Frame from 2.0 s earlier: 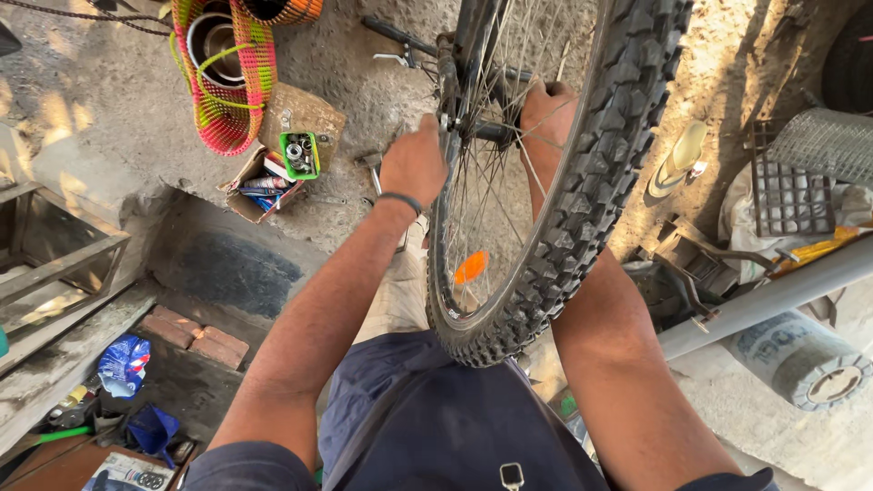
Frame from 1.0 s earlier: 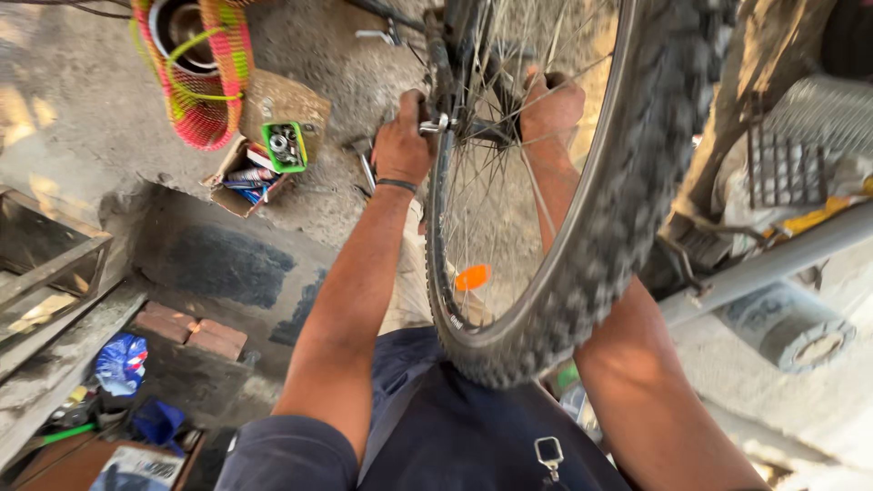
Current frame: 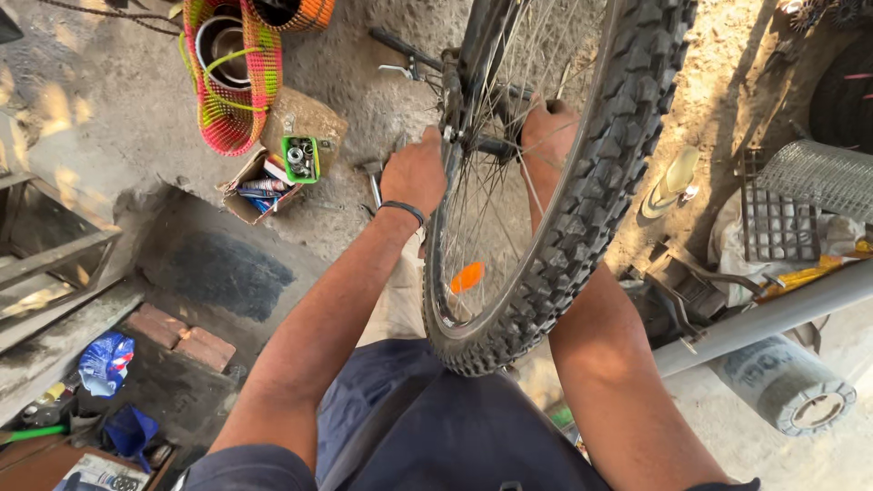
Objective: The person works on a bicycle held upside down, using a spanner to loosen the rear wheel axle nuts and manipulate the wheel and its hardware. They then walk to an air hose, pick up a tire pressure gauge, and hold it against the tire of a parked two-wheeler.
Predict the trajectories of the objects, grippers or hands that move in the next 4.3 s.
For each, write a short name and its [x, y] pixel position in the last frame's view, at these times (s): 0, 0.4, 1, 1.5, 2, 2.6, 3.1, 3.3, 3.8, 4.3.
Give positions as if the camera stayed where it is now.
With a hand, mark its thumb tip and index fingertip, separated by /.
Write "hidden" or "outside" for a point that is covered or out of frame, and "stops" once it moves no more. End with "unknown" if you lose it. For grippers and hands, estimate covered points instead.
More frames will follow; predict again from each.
black bicycle with knobby wheel: [511, 147] [510, 147] [515, 149] [507, 154] [510, 153] [503, 153] [495, 205] stops
silver ring spanner: [442, 138] [443, 141] [436, 153] [424, 138] [439, 145] [445, 138] [355, 214] [370, 340] [520, 439] [522, 424]
left hand: [430, 157]/[430, 140] [428, 160]/[429, 147] [438, 154]/[423, 130] [429, 146]/[421, 144] [430, 164]/[424, 153] [431, 158]/[429, 142] [355, 215]/[368, 226] [378, 336]/[395, 340] [526, 479]/[550, 450] [512, 381]/[508, 399]
right hand: [536, 98]/[547, 105] [534, 93]/[539, 114] [536, 98]/[538, 119] [545, 87]/[547, 103] [540, 94]/[543, 118] [543, 89]/[545, 103] [524, 305]/[530, 310] [489, 356]/[496, 354] [499, 431]/[498, 421] [502, 486]/[497, 473]

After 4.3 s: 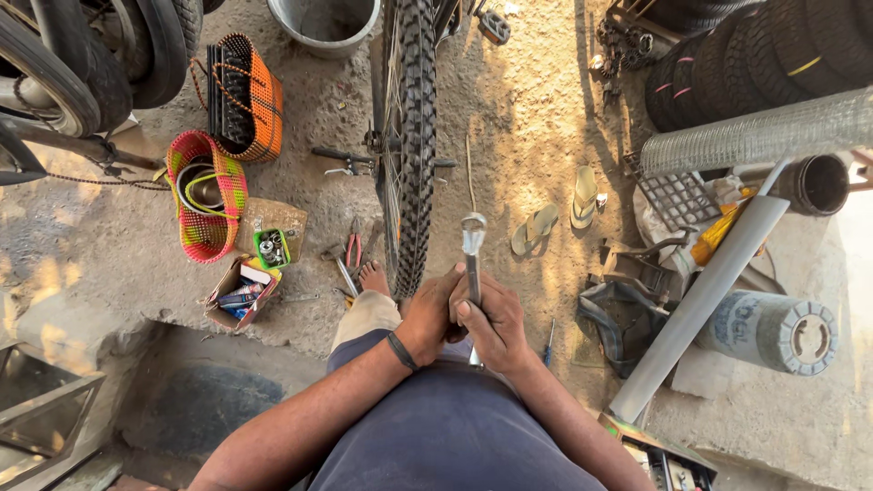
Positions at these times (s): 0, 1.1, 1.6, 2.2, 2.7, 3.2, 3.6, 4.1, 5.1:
black bicycle with knobby wheel: [406, 130] [389, 169] [370, 175] [395, 158] [395, 172] [387, 169] [393, 154] [387, 173] [402, 152]
silver ring spanner: [473, 284] [631, 184] [603, 168] [483, 191] [441, 212] [441, 204] [441, 207] [441, 204] [448, 150]
left hand: [460, 269]/[468, 297] [422, 251]/[383, 258] [409, 326]/[374, 322] [425, 304]/[394, 296] [408, 326]/[384, 303] [369, 292]/[358, 294] [389, 226]/[380, 229] [422, 294]/[389, 299] [443, 153]/[400, 133]
right hand: [461, 303]/[461, 313] [617, 190]/[605, 213] [593, 174]/[583, 193] [478, 172]/[481, 197] [427, 180]/[432, 203] [429, 181]/[434, 199] [422, 191]/[429, 198] [420, 189]/[430, 196] [451, 166]/[452, 164]

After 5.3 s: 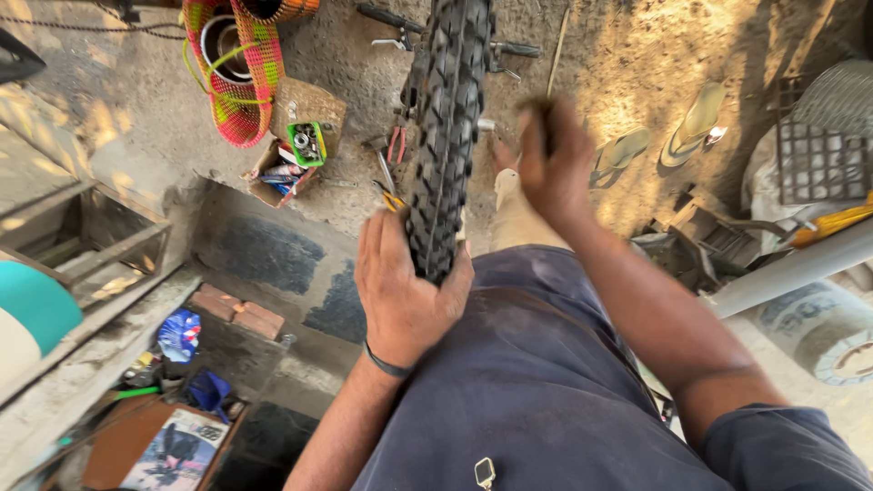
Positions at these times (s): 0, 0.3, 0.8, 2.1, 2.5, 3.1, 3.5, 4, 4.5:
black bicycle with knobby wheel: [447, 116] [440, 138] [411, 131] [472, 14] [472, 14] [473, 33] [454, 128] stops
silver ring spanner: [502, 125] [499, 105] [496, 84] [569, 112] [539, 153] [498, 176] [486, 195] hidden hidden
left hand: [461, 245]/[414, 212] [456, 271]/[406, 233] [444, 286]/[389, 247] unknown

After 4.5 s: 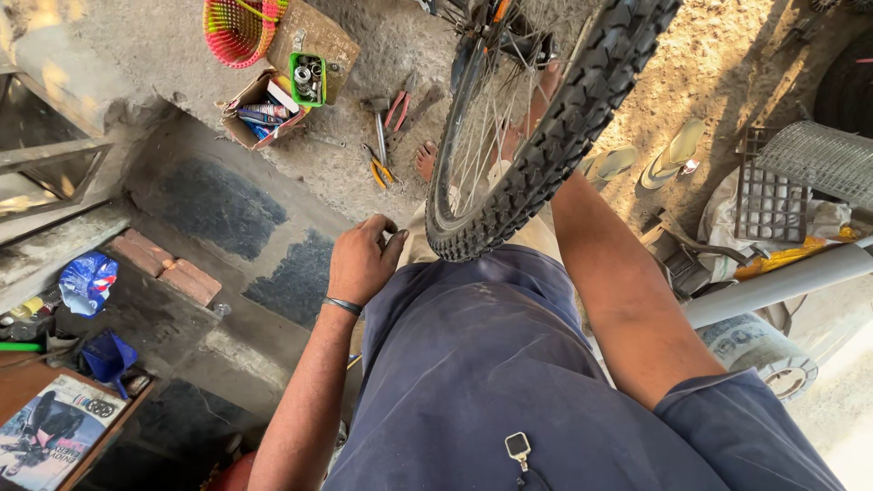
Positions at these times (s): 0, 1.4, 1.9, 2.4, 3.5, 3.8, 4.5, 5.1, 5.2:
right hand: [518, 72]/[507, 95] [495, 314]/[493, 322] [575, 219]/[570, 227] [735, 226]/[725, 235] outside outside outside outside unknown

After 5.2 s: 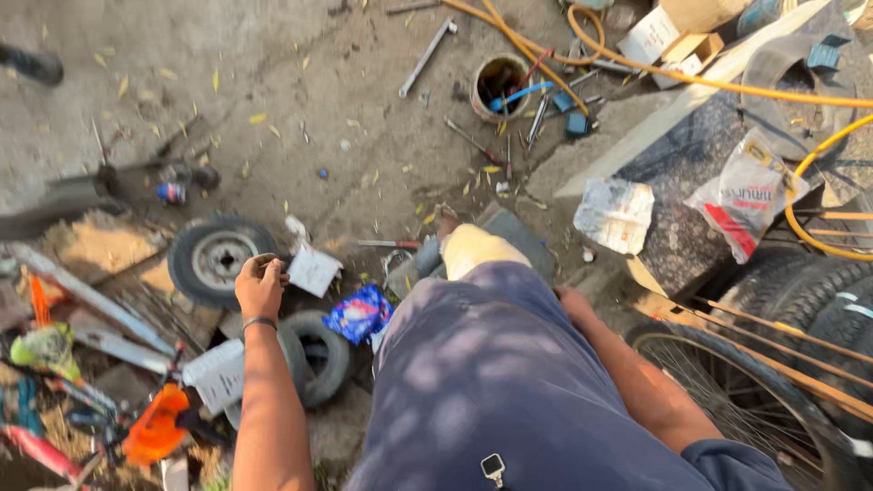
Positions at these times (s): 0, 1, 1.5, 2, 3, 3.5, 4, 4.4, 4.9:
blue tire pressure gauge: [511, 97] [511, 97] [511, 97] [511, 97] outside outside outside outside outside
yellow air hose: [668, 75] [668, 75] [668, 75] outside outside outside outside outside outside
left hand: [281, 254]/[279, 249] outside outside [482, 40]/[496, 39] outside outside outside outside outside
right hand: [532, 289]/[539, 284] [472, 76]/[477, 88] [511, 84]/[511, 99] [554, 84]/[550, 98] outside outside outside outside outside

